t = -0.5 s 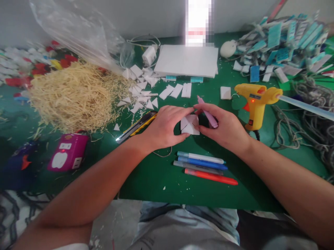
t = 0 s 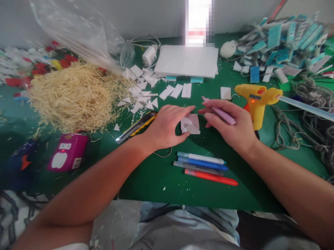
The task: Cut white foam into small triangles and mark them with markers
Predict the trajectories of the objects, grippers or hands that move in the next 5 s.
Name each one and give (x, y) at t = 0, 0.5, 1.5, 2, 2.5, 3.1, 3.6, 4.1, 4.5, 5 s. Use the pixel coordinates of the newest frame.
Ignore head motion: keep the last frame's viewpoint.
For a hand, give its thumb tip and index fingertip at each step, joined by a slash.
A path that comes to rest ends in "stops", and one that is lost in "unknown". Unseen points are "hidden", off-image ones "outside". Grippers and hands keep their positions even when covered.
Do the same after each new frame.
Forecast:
pink marker: (220, 112) (220, 119) (213, 122) (213, 120) (213, 122) (214, 124) (214, 124) (215, 123) stops
right hand: (203, 114)/(203, 107) (200, 115)/(201, 117) (197, 116)/(203, 123) (198, 115)/(203, 120) (198, 117)/(202, 123) (197, 117)/(203, 124) (197, 118)/(205, 127) (196, 117)/(205, 126) stops

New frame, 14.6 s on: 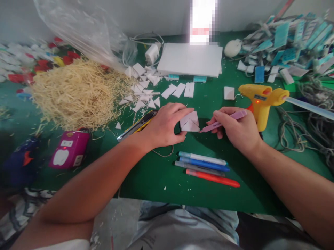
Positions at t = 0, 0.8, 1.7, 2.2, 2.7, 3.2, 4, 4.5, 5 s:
pink marker: (223, 122) (224, 120) (219, 119) (218, 124) (219, 121) (217, 120) (215, 119) (217, 112) (232, 105)
white foam square made of triangles: (189, 121) (190, 121) (191, 120) (191, 119) (191, 119) (191, 119) (189, 116) (197, 123) (195, 123)
left hand: (182, 129)/(193, 112) (182, 129)/(193, 112) (185, 128)/(193, 109) (187, 127)/(192, 108) (185, 129)/(192, 107) (184, 128)/(192, 108) (186, 125)/(187, 105) (185, 124)/(198, 110) (181, 133)/(206, 102)
right hand: (209, 112)/(211, 124) (210, 111)/(212, 123) (203, 110)/(207, 119) (203, 116)/(207, 126) (206, 111)/(206, 121) (205, 112)/(205, 121) (202, 121)/(196, 114) (207, 119)/(199, 106) (219, 109)/(215, 91)

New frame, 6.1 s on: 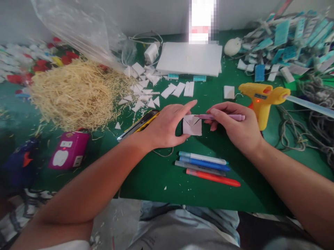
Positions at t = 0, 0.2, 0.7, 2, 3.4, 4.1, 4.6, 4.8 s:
left hand: (186, 132)/(200, 103) (187, 132)/(199, 103) (187, 132)/(199, 105) (185, 133)/(202, 106) (188, 132)/(202, 101) (187, 133)/(204, 95) stops

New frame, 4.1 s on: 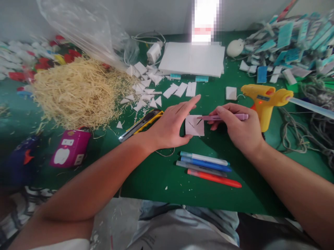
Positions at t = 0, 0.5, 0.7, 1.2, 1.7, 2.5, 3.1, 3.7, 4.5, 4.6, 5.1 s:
right hand: (210, 107)/(213, 118) (210, 106)/(214, 118) (209, 107)/(212, 119) (214, 101)/(215, 114) (213, 103)/(213, 117) (213, 106)/(215, 115) (210, 105)/(215, 116) (211, 107)/(214, 118) (210, 106)/(215, 119) stops

